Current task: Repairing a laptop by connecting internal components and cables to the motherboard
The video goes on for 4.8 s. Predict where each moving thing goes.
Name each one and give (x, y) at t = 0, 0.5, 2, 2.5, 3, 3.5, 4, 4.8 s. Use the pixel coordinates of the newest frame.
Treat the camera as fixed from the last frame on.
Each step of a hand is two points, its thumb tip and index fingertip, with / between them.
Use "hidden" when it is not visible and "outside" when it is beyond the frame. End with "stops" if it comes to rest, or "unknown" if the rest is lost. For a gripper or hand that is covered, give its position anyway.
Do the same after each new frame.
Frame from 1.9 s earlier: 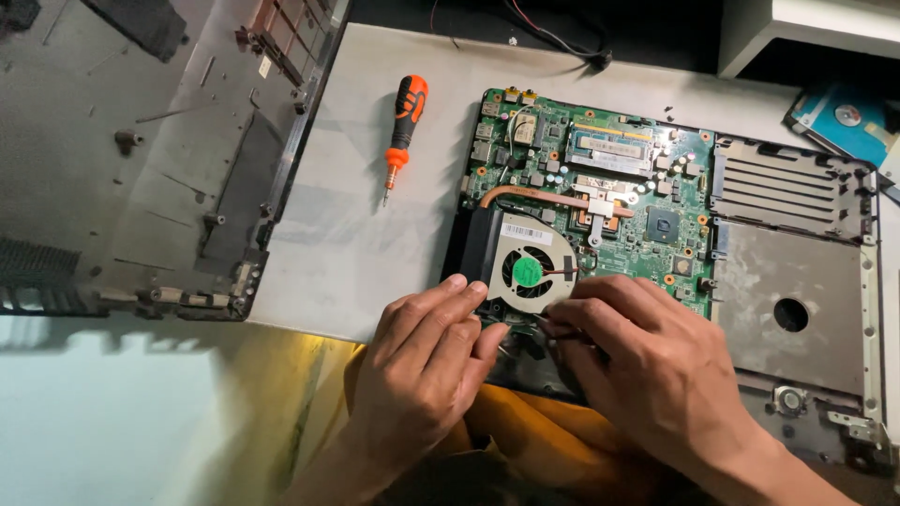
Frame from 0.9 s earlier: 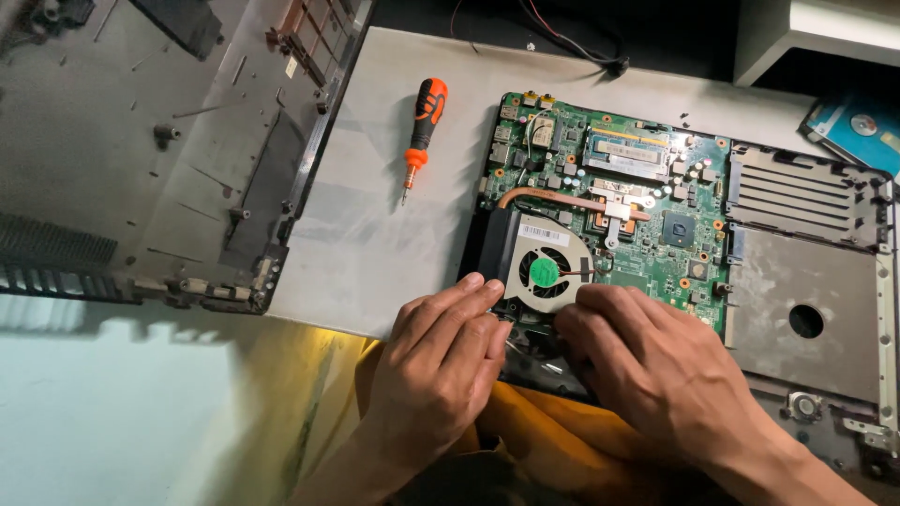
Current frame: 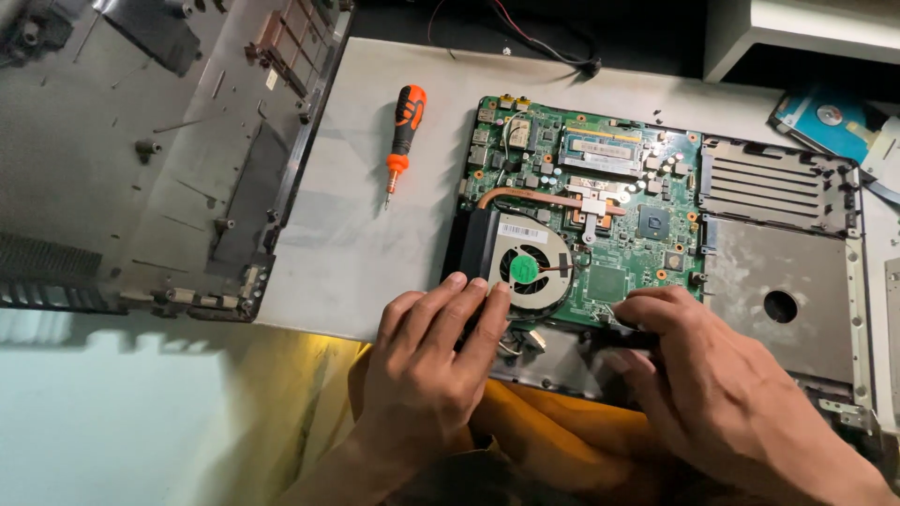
black tweezers with curved metal tips: (626, 337) (602, 341) hidden hidden hidden hidden (640, 277) hidden
left hand: (493, 318)/(508, 289) (514, 318)/(505, 294) (502, 319)/(514, 291) (496, 323)/(502, 293) (494, 322)/(499, 292) (495, 321)/(499, 294) (519, 320)/(515, 283) (547, 315)/(574, 266)
right hand: (623, 364)/(631, 309) (612, 330)/(584, 303) (655, 340)/(609, 290) (626, 305)/(597, 289) (611, 301)/(593, 288) (610, 301)/(592, 284) (653, 297)/(615, 263) (678, 325)/(657, 293)

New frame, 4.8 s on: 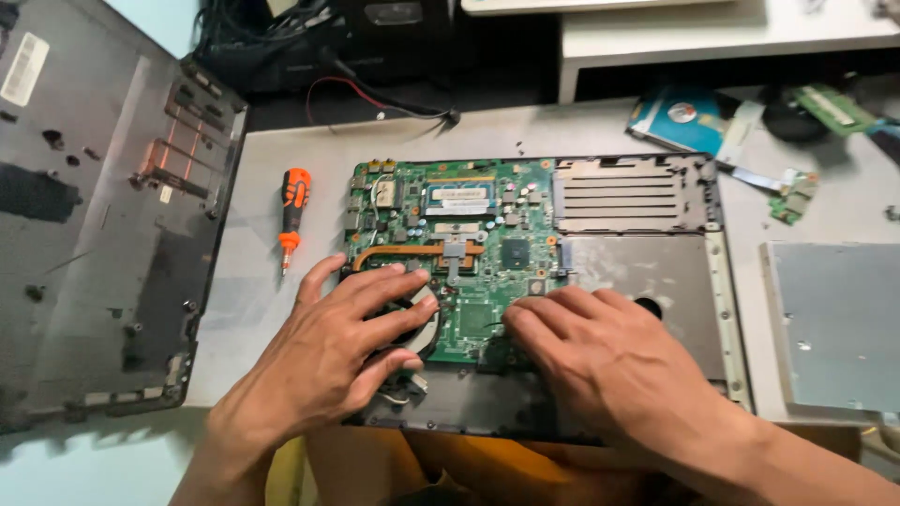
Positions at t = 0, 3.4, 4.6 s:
left hand: (417, 359)/(433, 310) (406, 341)/(432, 175) (375, 324)/(353, 152)

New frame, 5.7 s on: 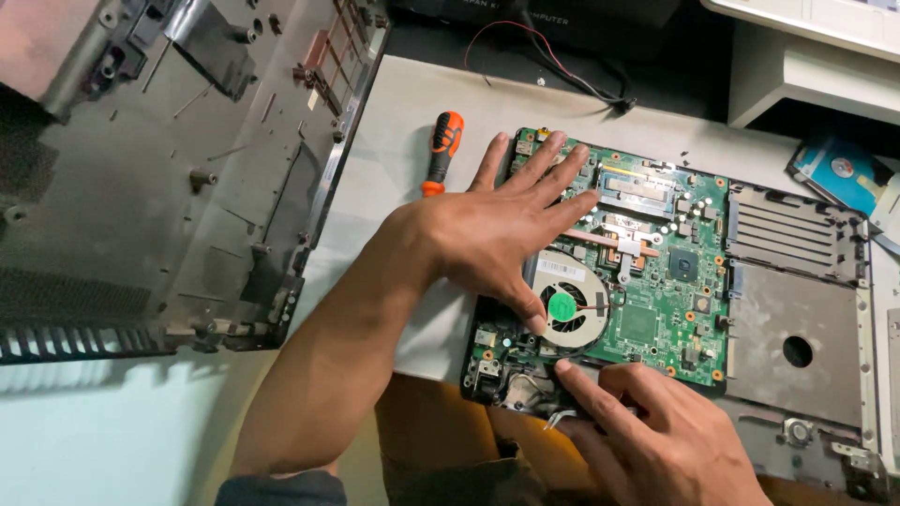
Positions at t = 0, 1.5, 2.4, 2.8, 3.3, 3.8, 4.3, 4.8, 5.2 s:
black tweezers with curved metal tips: (568, 416) (573, 421) (594, 420) (606, 375) (599, 436) (579, 430) (559, 412) (568, 397) (581, 400)
display cable with silver connector: (541, 385) (541, 385) (541, 385) (541, 385) (541, 385) (553, 383) (545, 366) (541, 363) (552, 360)
left hand: (536, 338)/(595, 196) (533, 338)/(588, 214) (544, 329)/(588, 209) (534, 350)/(586, 205) (536, 326)/(583, 214) (535, 330)/(584, 215) (535, 330)/(583, 211) (535, 327)/(580, 215) (539, 357)/(587, 202)
right hand: (567, 422)/(557, 362) (569, 430)/(578, 359) (597, 396)/(585, 369) (599, 382)/(604, 341) (602, 421)/(591, 395) (571, 412)/(575, 385) (567, 396)/(563, 370) (578, 383)/(558, 368) (569, 371)/(571, 348)

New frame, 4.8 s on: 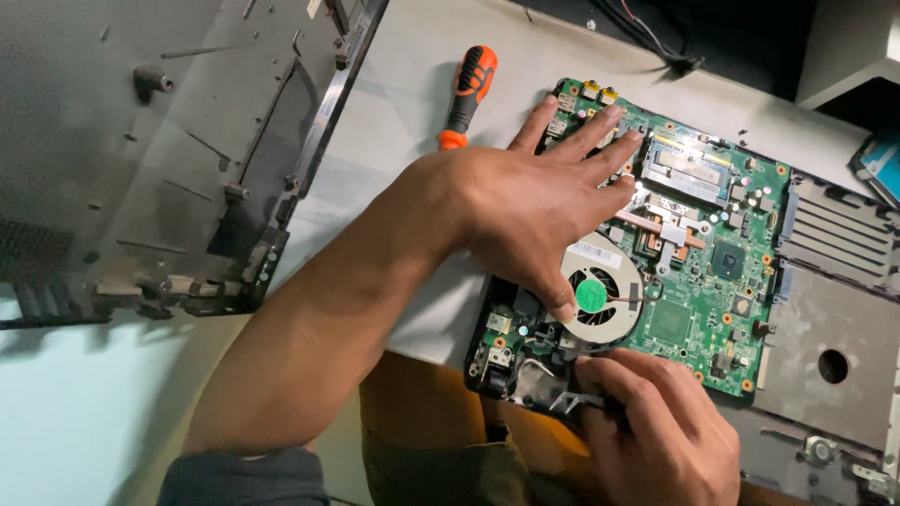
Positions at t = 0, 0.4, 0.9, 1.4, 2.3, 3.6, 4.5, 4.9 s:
black tweezers with curved metal tips: (591, 401) (606, 406) (589, 414) (581, 439) (608, 426) (613, 423) (590, 365) (591, 419)
display cable with silver connector: (562, 360) (576, 357) (573, 356) (581, 354) (584, 351) (575, 354) (567, 353) (564, 362)
left hand: (555, 316)/(622, 193) (559, 351)/(634, 178) (551, 360)/(635, 182) (556, 367)/(639, 183) (552, 386)/(638, 186) (548, 373)/(642, 191) (546, 360)/(639, 199) (537, 363)/(640, 197)
right hand: (602, 385)/(582, 367) (594, 372)/(601, 347) (599, 397)/(586, 358) (622, 391)/(581, 361) (602, 369)/(614, 343) (601, 390)/(606, 333) (578, 364)/(600, 339) (604, 405)/(599, 357)

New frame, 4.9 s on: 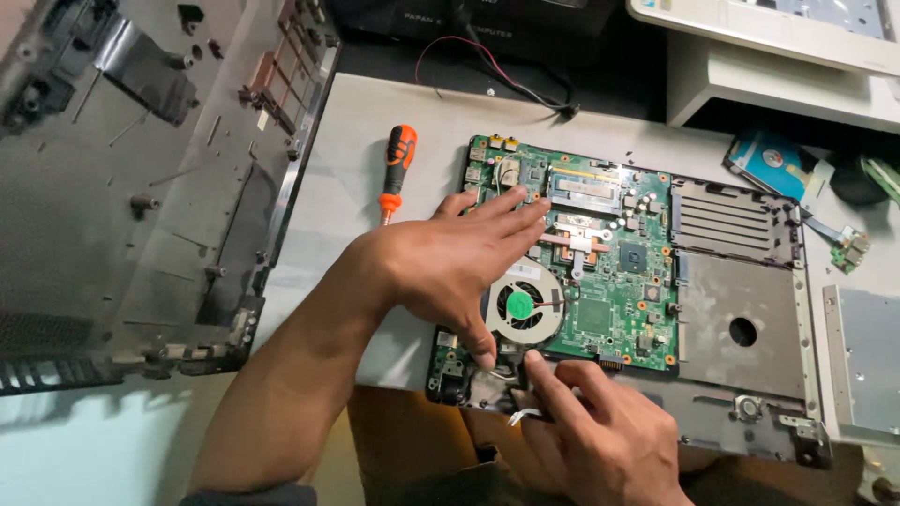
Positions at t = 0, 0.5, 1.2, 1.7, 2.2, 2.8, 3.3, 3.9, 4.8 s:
black tweezers with curved metal tips: (532, 413) (629, 409) (623, 358) (538, 425) (517, 438) (543, 434) (563, 431) (566, 430) (601, 346)
left hand: (485, 374)/(545, 221) (513, 341)/(539, 262) (506, 324)/(545, 207) (499, 325)/(547, 187) (493, 310)/(540, 183) (478, 302)/(524, 177) (489, 290)/(510, 162) (514, 313)/(521, 276) (482, 277)/(498, 179)
right hand: (544, 400)/(528, 357) (628, 419)/(602, 352) (624, 363)/(563, 335) (553, 454)/(489, 357) (520, 424)/(485, 356) (544, 429)/(516, 368) (572, 433)/(557, 389) (581, 431)/(565, 367) (630, 344)/(555, 295)

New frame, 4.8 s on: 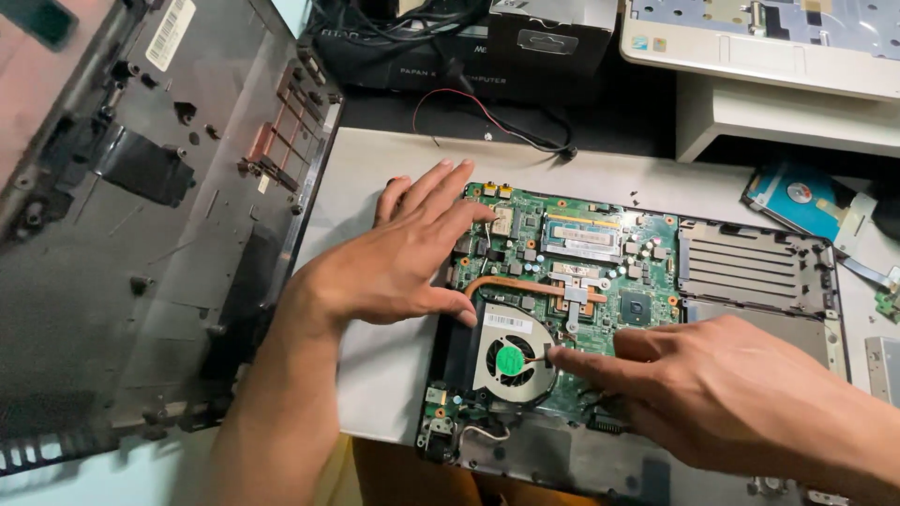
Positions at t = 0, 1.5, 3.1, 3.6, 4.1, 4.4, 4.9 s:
thin white antenna wire: (488, 236) (488, 236) hidden (481, 233) (482, 217) (478, 228) (478, 231)
left hand: (476, 325)/(491, 225) (465, 322)/(459, 303) (495, 203)/(495, 201) (466, 211)/(474, 222) (476, 205)/(473, 200) (479, 202)/(485, 198) (482, 202)/(486, 193)

